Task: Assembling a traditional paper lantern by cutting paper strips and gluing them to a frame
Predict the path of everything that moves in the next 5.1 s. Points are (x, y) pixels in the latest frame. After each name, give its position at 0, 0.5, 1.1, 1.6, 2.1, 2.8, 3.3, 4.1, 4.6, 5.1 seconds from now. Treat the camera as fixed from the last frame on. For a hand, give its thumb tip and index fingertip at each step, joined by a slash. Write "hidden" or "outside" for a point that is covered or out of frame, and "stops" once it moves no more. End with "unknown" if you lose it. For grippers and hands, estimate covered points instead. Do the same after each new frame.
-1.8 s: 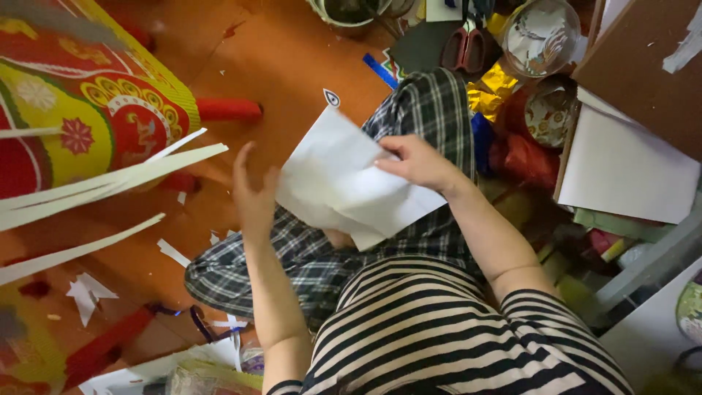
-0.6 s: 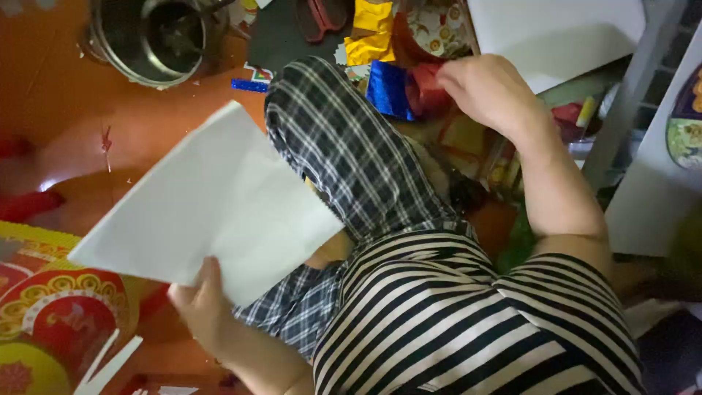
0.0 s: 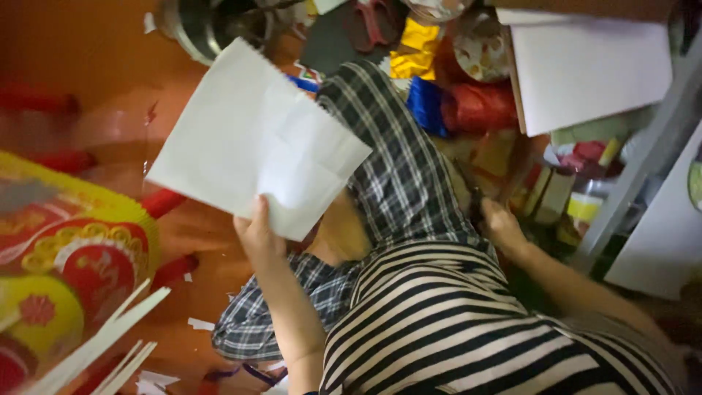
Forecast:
white paper sheet: (258, 143) (288, 120) (291, 134) (299, 140) (307, 136) (294, 143) (296, 159) (294, 170) (250, 186) (257, 200)
black-handled pinking shears: (474, 201) (441, 198) (417, 209) (409, 204) (393, 199) (366, 202) (340, 188) (325, 153) (403, 171) (458, 183)
wide white paper strip with zigzag edges: hidden hidden hidden hidden hidden hidden hidden hidden (341, 132) (309, 104)
left hand: (260, 199)/(249, 198) (282, 172)/(277, 167) (287, 176)/(284, 174) (294, 176)/(294, 175) (301, 176)/(300, 178) (292, 187)/(291, 188) (288, 194)/(286, 200) (289, 200)/(286, 200) (263, 213)/(257, 206) (260, 222)/(255, 215)
right hand: (481, 215)/(486, 208) (452, 238)/(439, 194) (430, 251)/(416, 201) (412, 242)/(406, 197) (398, 239)/(391, 200) (369, 234)/(364, 196) (340, 227)/(341, 191) (331, 171)/(336, 144) (451, 171)/(449, 162) (339, 139)/(329, 138)

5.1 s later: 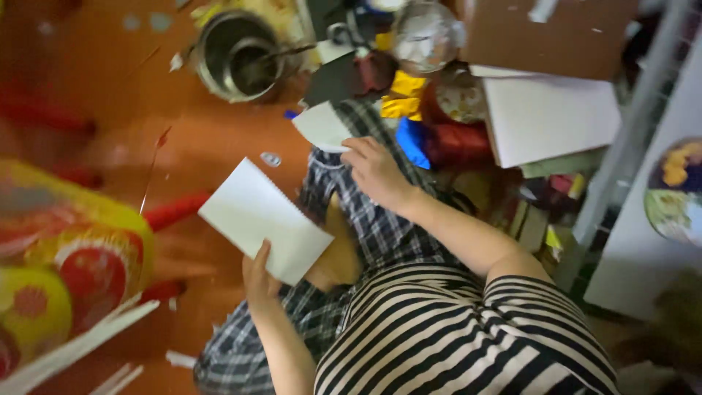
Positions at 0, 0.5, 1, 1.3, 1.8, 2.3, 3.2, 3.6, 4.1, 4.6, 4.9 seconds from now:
white paper sheet: (264, 219) (271, 212) (266, 188) (247, 203) (249, 207) (254, 206) (245, 209) (242, 204) (251, 205) (267, 199) (267, 197)
left hand: (266, 240)/(260, 234) (269, 235)/(270, 225) (282, 221)/(271, 216) (260, 246)/(246, 235) (264, 246)/(246, 235) (272, 252)/(254, 234) (243, 224)/(249, 232) (251, 214)/(227, 206) (279, 213)/(238, 206) (284, 231)/(250, 201) (285, 224)/(255, 194)
right hand: (353, 158)/(343, 156) outside (322, 188)/(314, 189) (282, 210)/(286, 210) (255, 199)/(247, 186) (291, 214)/(286, 220) (248, 189)/(237, 191) (253, 187)/(241, 187) (255, 188)/(247, 186) (281, 190)/(285, 188) (288, 208)/(275, 204)

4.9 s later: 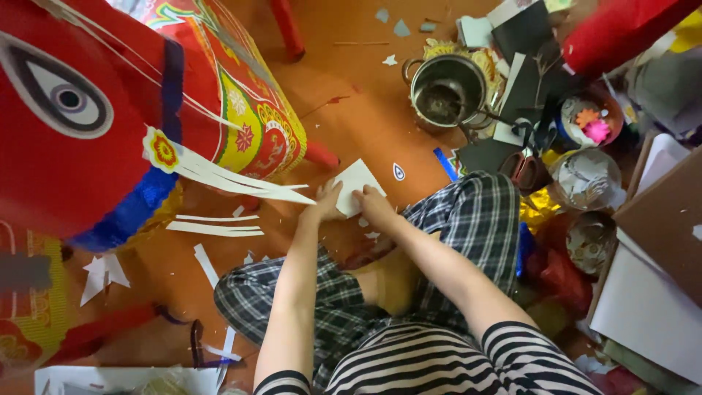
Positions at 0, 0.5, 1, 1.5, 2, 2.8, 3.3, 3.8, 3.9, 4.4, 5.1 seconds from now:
left hand: (348, 217)/(347, 177) (337, 170)/(333, 166) (334, 186)/(332, 186) (335, 202)/(337, 201) (333, 197)/(325, 193) (335, 194)/(334, 187) (339, 195)/(340, 188) (341, 196)/(343, 183) (335, 203)/(344, 186) (340, 195)/(344, 189) (337, 191)/(334, 183)
right hand: (363, 208)/(357, 196) (361, 205)/(350, 189) (352, 173)/(356, 178) (369, 191)/(365, 188) (367, 183)/(369, 178) (369, 181)/(373, 171) (367, 177)/(369, 175) (374, 189)/(369, 176) (374, 187)/(370, 176) (373, 184)/(367, 180) (366, 180)/(370, 166)

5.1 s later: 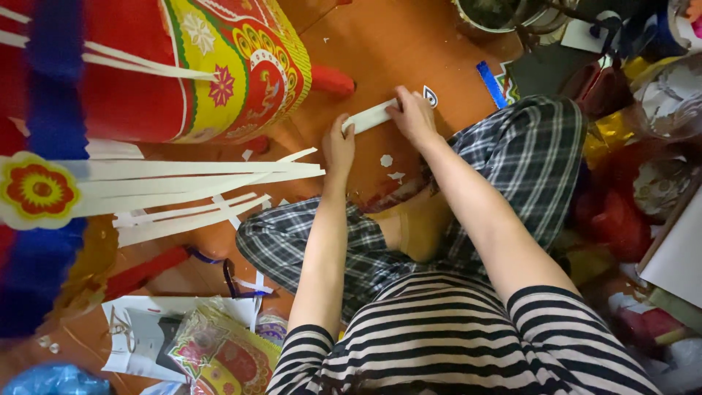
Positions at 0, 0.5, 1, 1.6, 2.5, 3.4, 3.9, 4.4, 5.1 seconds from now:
white paper sheet: (370, 117) (376, 115) (378, 125) (384, 160) (384, 184) (372, 183) (385, 185) (372, 169) (378, 174)
left hand: (354, 126)/(350, 116) (365, 123)/(359, 117) (363, 135)/(362, 130) (378, 164)/(371, 154) (378, 179)/(377, 177) (381, 188)/(377, 200) (389, 178)/(386, 196) (373, 159)/(372, 148) (365, 150)/(375, 135)
right hand: (388, 110)/(394, 92) (387, 110)/(394, 92) (375, 129)/(383, 127) (377, 169)/(380, 156) (378, 163)/(386, 168) (409, 137)/(407, 133) (393, 150)/(401, 160) (381, 168)/(380, 179) (404, 181)/(409, 197)

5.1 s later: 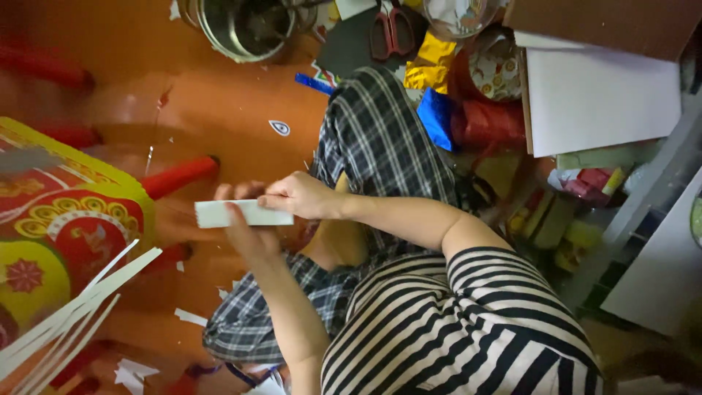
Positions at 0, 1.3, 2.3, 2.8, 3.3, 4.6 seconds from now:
white paper sheet: (244, 213) (240, 168) (250, 212) (170, 190) (178, 184) (241, 176)
red-handled scissors: (391, 29) (431, 88) (283, 181) (305, 229) (301, 222) (289, 202)
left hand: (217, 204)/(225, 186) (235, 162)/(224, 167) (243, 221)/(237, 220) (170, 192)/(165, 189) (169, 191)/(173, 194) (234, 177)/(234, 178)
right hand: (260, 204)/(284, 210) (421, 111)/(417, 81) (278, 183)/(250, 161) (317, 239)/(296, 228) (317, 234)/(302, 225) (291, 208)/(297, 212)

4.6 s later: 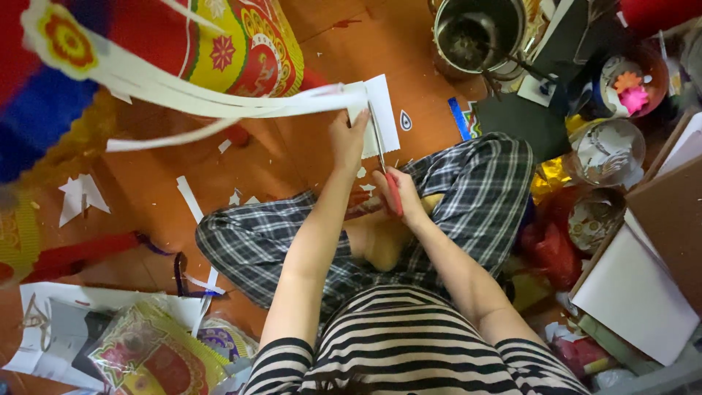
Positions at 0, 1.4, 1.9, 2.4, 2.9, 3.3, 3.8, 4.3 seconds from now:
white paper sheet: (371, 117) (378, 158) (376, 179) (396, 166) (366, 166) (399, 120) (411, 72) (405, 89)
red-handled scissors: (385, 170) (419, 126) (410, 129) (440, 122) (362, 196) (442, 198) (428, 167) (424, 164)
left hand: (367, 113)/(362, 113) (392, 157)/(383, 154) (386, 155)/(387, 154) (370, 177)/(370, 174) (359, 180)/(366, 182) (407, 145)/(401, 145) (419, 103)/(415, 106) (414, 116)/(409, 120)
right hand: (377, 175)/(376, 182) (394, 140)/(404, 132) (390, 155)/(401, 133) (417, 141)/(434, 120) (376, 202)/(368, 183) (425, 206)/(432, 191) (416, 186)/(415, 163) (404, 176)/(406, 172)

